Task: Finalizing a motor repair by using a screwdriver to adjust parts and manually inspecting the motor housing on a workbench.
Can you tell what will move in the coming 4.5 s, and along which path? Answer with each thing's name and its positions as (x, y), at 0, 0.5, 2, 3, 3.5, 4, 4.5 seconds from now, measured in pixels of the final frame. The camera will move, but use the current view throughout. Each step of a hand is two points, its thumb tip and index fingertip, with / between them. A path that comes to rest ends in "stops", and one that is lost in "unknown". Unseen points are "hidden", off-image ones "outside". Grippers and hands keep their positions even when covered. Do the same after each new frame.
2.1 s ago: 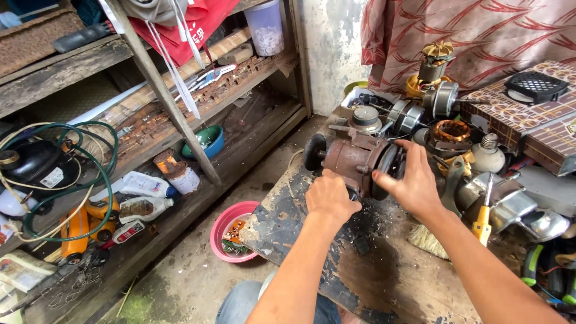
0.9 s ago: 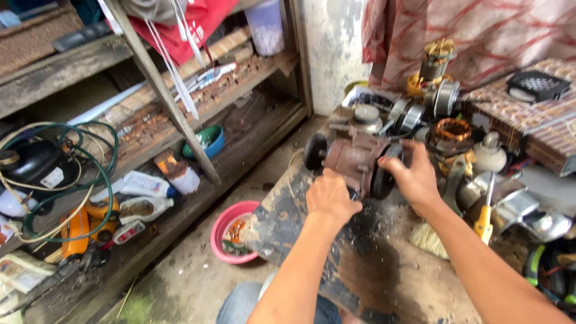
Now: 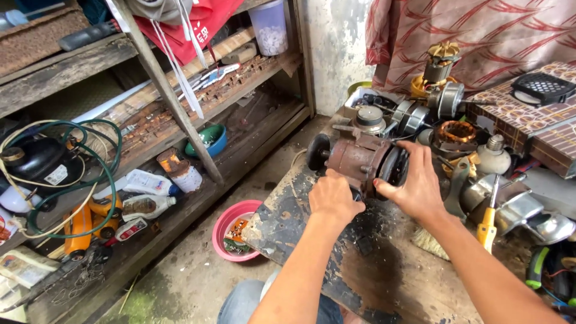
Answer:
right hand: (373, 187)/(399, 145) (376, 182)/(402, 143) (376, 184)/(401, 143) (381, 164)/(407, 145) (379, 168)/(406, 143) (382, 161)/(408, 144) (383, 163)/(408, 145)

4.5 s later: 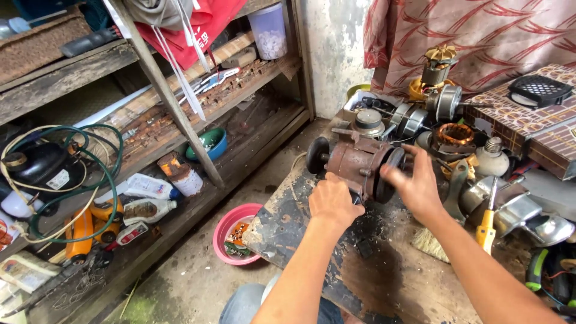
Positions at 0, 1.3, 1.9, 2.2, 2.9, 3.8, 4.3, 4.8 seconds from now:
right hand: (381, 166)/(406, 148) (392, 152)/(408, 156) (389, 152)/(408, 157) (371, 171)/(397, 143) (371, 165)/(391, 139) (391, 149)/(407, 155) (371, 180)/(395, 143) (371, 177)/(396, 145)

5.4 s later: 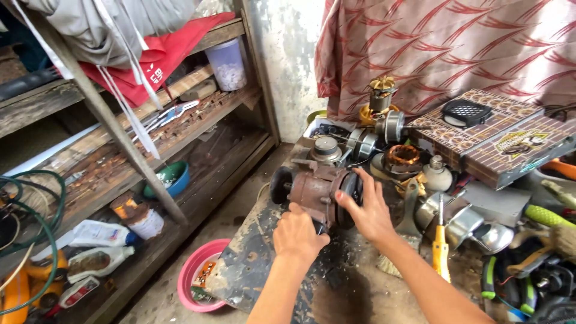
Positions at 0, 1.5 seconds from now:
right hand: (334, 193)/(354, 169) (340, 179)/(359, 175)

